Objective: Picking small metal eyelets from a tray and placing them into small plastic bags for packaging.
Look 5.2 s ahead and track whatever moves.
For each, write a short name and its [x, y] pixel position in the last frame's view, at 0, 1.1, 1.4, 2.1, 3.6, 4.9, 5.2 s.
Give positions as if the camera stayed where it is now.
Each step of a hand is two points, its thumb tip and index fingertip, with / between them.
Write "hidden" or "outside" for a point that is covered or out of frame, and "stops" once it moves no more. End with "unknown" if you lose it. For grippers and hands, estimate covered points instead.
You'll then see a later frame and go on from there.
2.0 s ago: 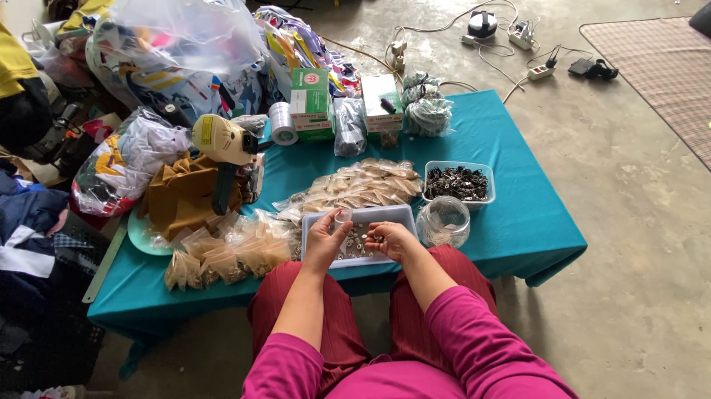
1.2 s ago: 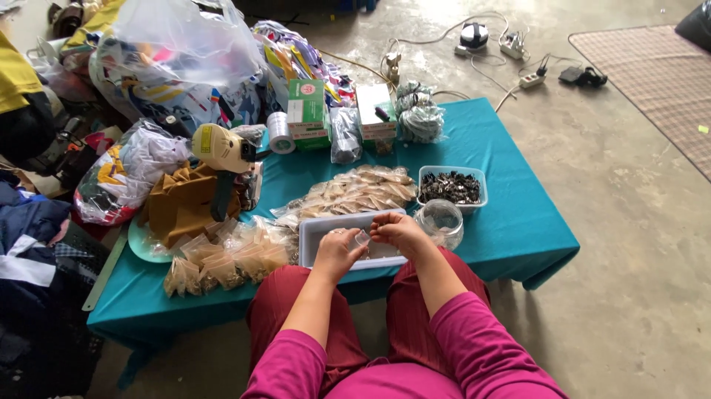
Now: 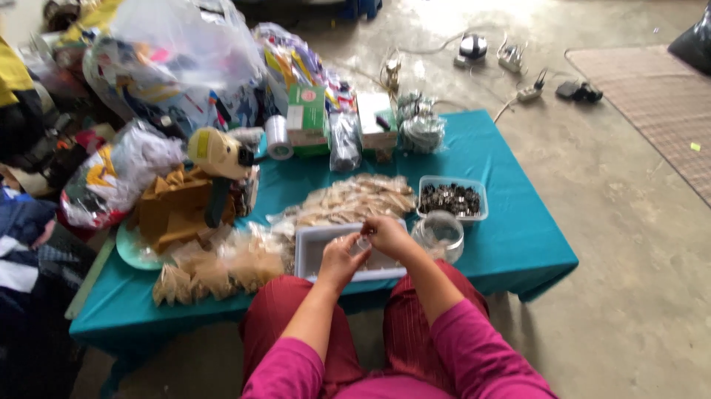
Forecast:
small clear zip bag of eyelets: [360, 245] [354, 237] [351, 233] [299, 222] [319, 214] [335, 220] [340, 227]
left hand: [372, 250]/[360, 238] [366, 244]/[357, 227] [362, 237]/[354, 223] [301, 220]/[290, 208] [328, 213]/[317, 202] [349, 223]/[336, 208] [353, 230]/[341, 213]
right hand: [368, 238]/[361, 236] [361, 224]/[341, 221] [359, 214]/[346, 205] [345, 260]/[342, 258] [371, 264]/[376, 264] [377, 280]/[380, 271] [372, 268]/[369, 264]

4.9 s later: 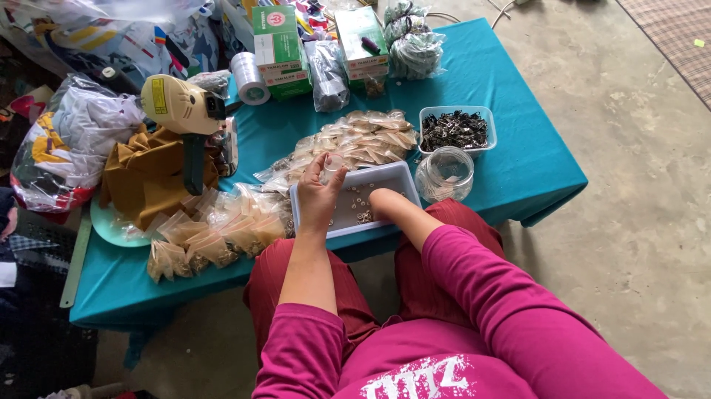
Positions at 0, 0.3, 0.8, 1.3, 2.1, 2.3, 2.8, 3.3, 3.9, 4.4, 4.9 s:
small clear zip bag of eyelets: [330, 167] [337, 173] [341, 176] [347, 179] [355, 181] [355, 179] [355, 178] [354, 178] [354, 177] [355, 176] [359, 184]
handful of small metal eyelets: hidden [371, 206] [369, 187] [374, 186] hidden hidden hidden hidden hidden hidden hidden
left hand: [347, 168]/[329, 153] [352, 175]/[335, 158] [354, 181]/[338, 165] [359, 185]/[346, 169] [365, 187]/[358, 173] [365, 187]/[357, 172] [365, 188]/[357, 172] [364, 188]/[356, 171] [363, 188]/[356, 170] [366, 184]/[357, 167] [374, 197]/[373, 175]
right hand: [379, 222]/[380, 213] [373, 211]/[369, 207] [367, 182]/[359, 175] [368, 183]/[362, 173] [365, 174]/[348, 169] [367, 171]/[349, 167] [362, 168]/[348, 165] [359, 167]/[347, 164] [362, 164]/[347, 163] [373, 164]/[348, 169] [365, 170]/[359, 167]

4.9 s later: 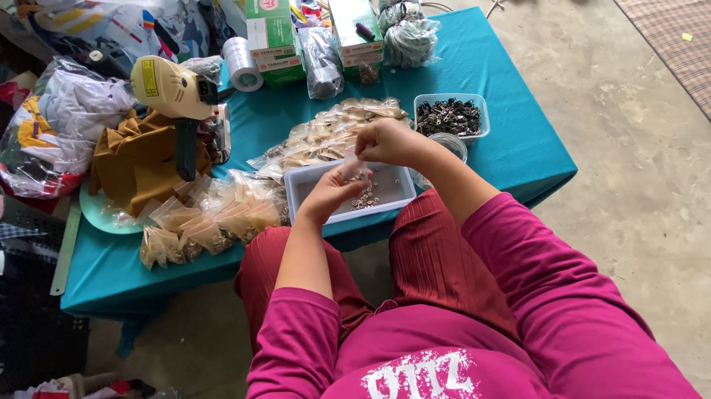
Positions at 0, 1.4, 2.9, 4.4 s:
small clear zip bag of eyelets: [354, 172] [267, 193] [236, 230] [229, 225]
left hand: [370, 185]/[368, 163] [292, 196]/[264, 170] [236, 244]/[218, 231] [295, 227]/[291, 205]
right hand: [361, 158]/[354, 156] [292, 184]/[286, 184] [416, 229]/[406, 216] [402, 240]/[391, 231]

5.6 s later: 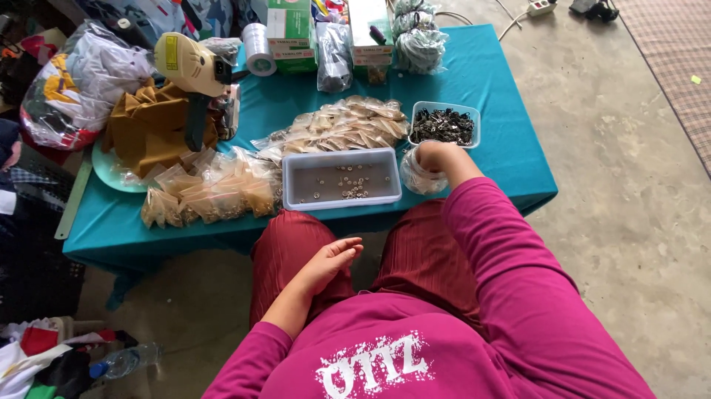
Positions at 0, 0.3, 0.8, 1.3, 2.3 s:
small empty clear zip bag: hidden [427, 156] [370, 202] [363, 205] [356, 203]
left hand: [355, 252]/[361, 238] [356, 253]/[362, 239] [371, 221]/[374, 200] [359, 209]/[365, 208] [353, 211]/[356, 207]
right hand: [424, 167]/[419, 168] [433, 153]/[431, 152] [391, 205]/[388, 203] [382, 199]/[378, 196] [364, 202]/[364, 202]

